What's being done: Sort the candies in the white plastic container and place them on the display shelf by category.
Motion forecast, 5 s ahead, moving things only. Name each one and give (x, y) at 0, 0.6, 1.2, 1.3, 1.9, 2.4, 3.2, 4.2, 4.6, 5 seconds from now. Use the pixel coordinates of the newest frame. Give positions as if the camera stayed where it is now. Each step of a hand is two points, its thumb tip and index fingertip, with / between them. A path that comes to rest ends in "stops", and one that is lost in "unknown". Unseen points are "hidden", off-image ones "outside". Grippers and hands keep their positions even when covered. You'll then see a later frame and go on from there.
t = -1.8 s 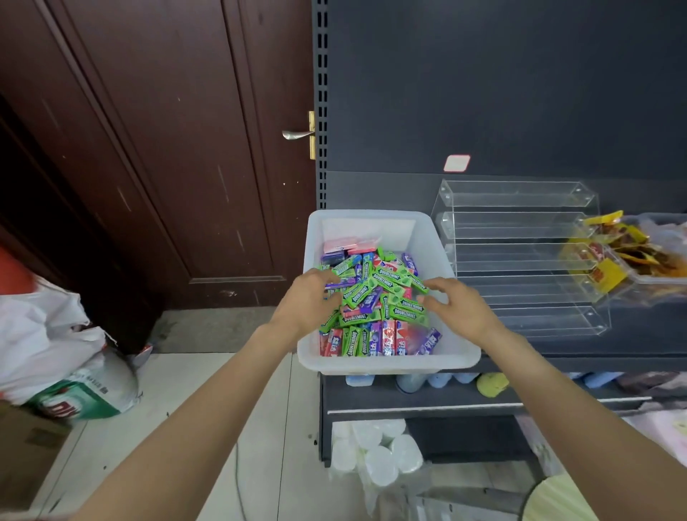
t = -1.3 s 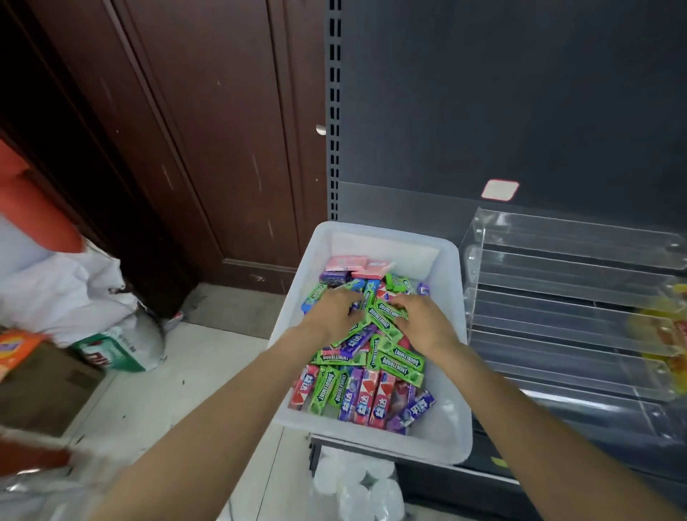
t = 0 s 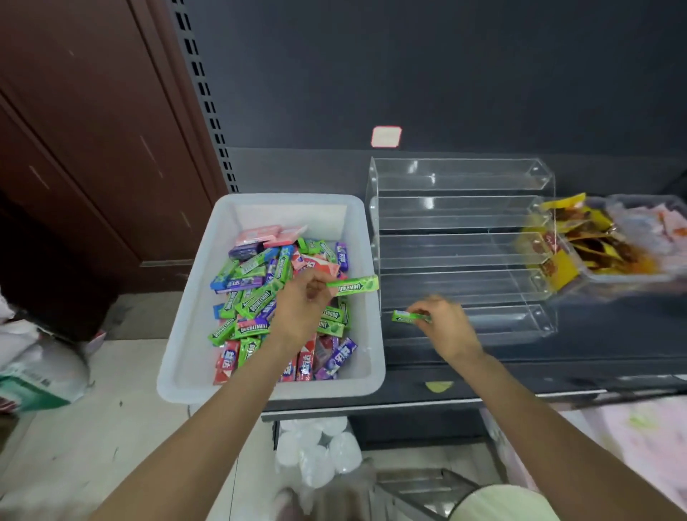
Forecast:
green Doublemint gum pack: (353, 286) (358, 288) (366, 295) (370, 294) (424, 316) (399, 321) hidden hidden hidden (399, 325)
green Doublemint gum pack: hidden hidden hidden hidden hidden hidden (315, 310) (331, 286) (342, 283) (406, 281)
left hand: (333, 289)/(336, 281) (337, 287)/(339, 279) (345, 293)/(348, 286) (348, 292)/(350, 284) (381, 319)/(365, 276) (380, 319)/(367, 278) (246, 299)/(247, 278) (242, 287)/(245, 284) (248, 282)/(248, 280) (326, 273)/(337, 261)
right hand: (417, 319)/(407, 310) (409, 321)/(407, 313) (413, 317)/(418, 315) (413, 315)/(417, 313) (439, 320)/(434, 308) (414, 322)/(413, 313) (341, 281)/(335, 267) (339, 278)/(340, 270) (353, 276)/(354, 270) (425, 282)/(419, 265)

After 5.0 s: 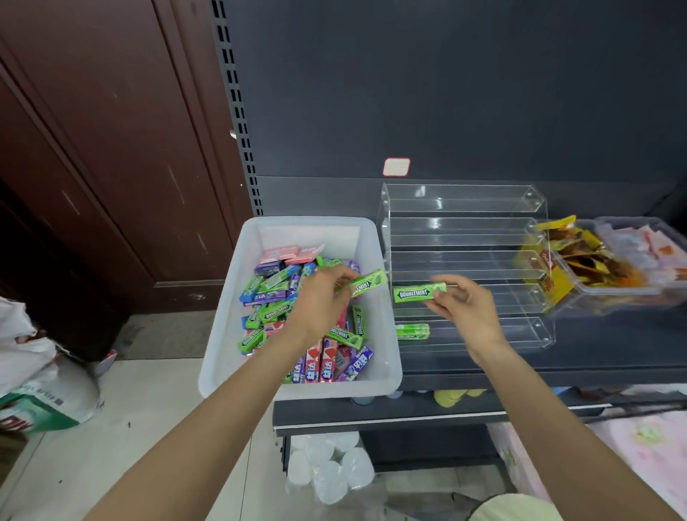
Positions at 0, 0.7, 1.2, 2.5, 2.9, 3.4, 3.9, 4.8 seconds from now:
green Doublemint gum pack: (419, 292) (412, 336) stops
green Doublemint gum pack: (366, 283) (388, 305) (387, 306) (414, 345) stops
left hand: (348, 285)/(357, 275) (373, 306)/(379, 295) (371, 307)/(376, 295) (396, 342)/(384, 298) (389, 334)/(382, 305) (223, 291)/(225, 279) (230, 299)/(231, 264) (223, 259)/(235, 245)
right hand: (435, 292)/(429, 278) (428, 334)/(422, 326) (429, 335)/(427, 336) (434, 337)/(429, 328) (423, 334)/(421, 329) (300, 295)/(296, 285) (244, 305)/(247, 280) (280, 269)/(273, 257)

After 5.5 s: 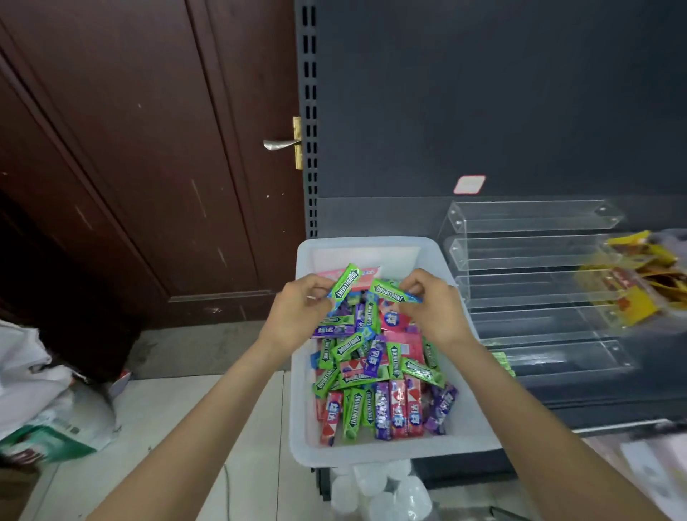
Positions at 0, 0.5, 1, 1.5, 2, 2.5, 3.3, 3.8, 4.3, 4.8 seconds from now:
green and blue gum pack: (342, 286) (504, 315) (513, 321) (510, 322) (516, 325) (567, 339) (524, 368) stops
green and blue gum pack: (395, 292) (551, 351) (538, 371) stops
left hand: (330, 301)/(338, 289) (495, 332)/(498, 317) (506, 332)/(505, 319) (502, 335)/(502, 321) (511, 337)/(509, 324) (561, 355)/(553, 344) (513, 393)/(502, 351) (519, 389)/(507, 349) (480, 337)/(476, 314) (367, 356)/(359, 325)
right hand: (394, 305)/(400, 293) (553, 359)/(553, 351) (542, 365)/(531, 364) (532, 377)/(521, 367) (529, 378)/(517, 359) (568, 339)/(564, 336) (529, 365)/(514, 357) (529, 366)/(516, 354) (495, 333)/(481, 326) (402, 366)/(388, 341)

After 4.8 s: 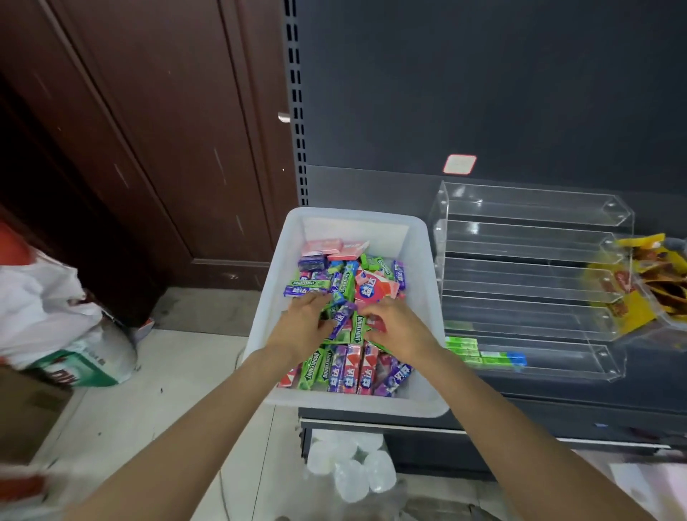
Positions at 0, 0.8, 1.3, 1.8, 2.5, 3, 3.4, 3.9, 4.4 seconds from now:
green Doublemint gum pack: hidden (411, 307) (481, 299) (499, 346) (491, 350) (500, 350) stops
green Doublemint gum pack: hidden hidden (437, 303) (477, 320) (472, 322) (517, 335) (534, 343) (502, 344) (499, 343)
left hand: (332, 318)/(331, 290) (363, 332)/(364, 310) (429, 289)/(419, 282) (469, 309)/(468, 299) (464, 312)/(464, 303) (512, 328)/(512, 318) (487, 369)/(496, 339) (473, 368)/(489, 340) (469, 369)/(486, 335)
right hand: (364, 333)/(356, 309) (409, 289)/(406, 284) (487, 307)/(479, 291) (510, 347)/(496, 337) (502, 346)/(487, 337) (526, 341)/(518, 330) (546, 347)/(538, 336) (526, 349)/(511, 332) (516, 357)/(516, 340)

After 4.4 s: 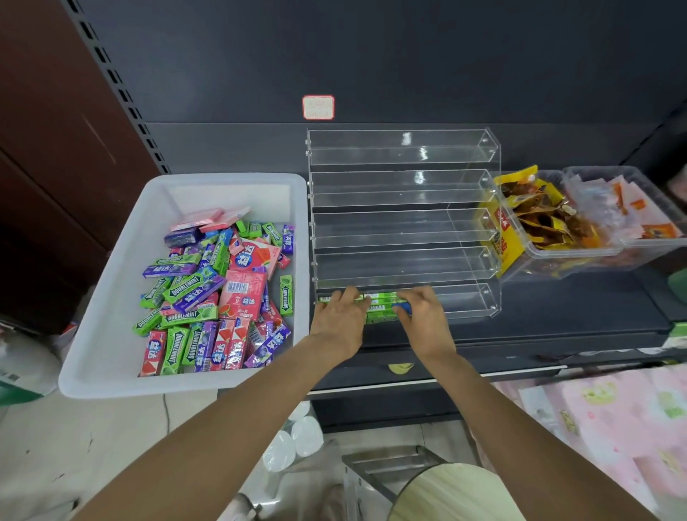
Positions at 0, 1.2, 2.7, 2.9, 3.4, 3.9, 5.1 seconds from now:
green and blue gum pack: hidden hidden (254, 210) (285, 163) (332, 130) (330, 139) (330, 139)
green and blue gum pack: hidden hidden (189, 203) (214, 160) (273, 113) (285, 113) (333, 144)
left hand: (350, 326)/(368, 289) (192, 279)/(188, 250) (183, 211)/(193, 196) (214, 168)/(216, 154) (265, 121)/(270, 108) (276, 118)/(282, 105) (313, 142)/(307, 128)
right hand: (398, 306)/(401, 290) (218, 266)/(212, 238) (266, 208)/(254, 202) (300, 171)/(290, 163) (349, 128)/(337, 121) (347, 132)/(347, 132) (345, 141)/(346, 137)

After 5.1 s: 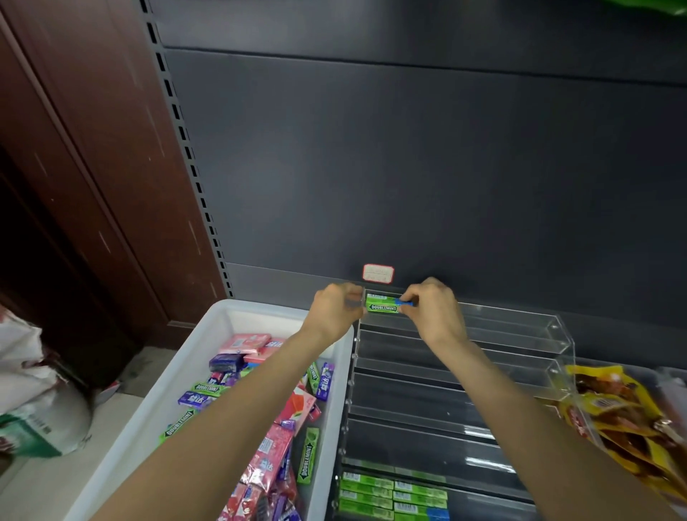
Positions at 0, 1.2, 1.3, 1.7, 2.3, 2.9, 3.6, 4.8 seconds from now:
green Doublemint gum pack: hidden (215, 390) (215, 390) (215, 390) (220, 383) (176, 377) (165, 380) (355, 264)
left hand: (367, 308)/(364, 289) (198, 355)/(200, 328) (180, 370)/(181, 335) (170, 390)/(177, 349) (173, 390)/(179, 348) (154, 381)/(159, 378) (139, 382)/(146, 377) (337, 265)/(346, 260)
right hand: (400, 305)/(401, 300) (264, 352)/(260, 340) (240, 371)/(241, 353) (208, 400)/(219, 376) (223, 385)/(230, 373) (231, 413)/(233, 402) (205, 429)/(217, 435) (399, 299)/(389, 289)

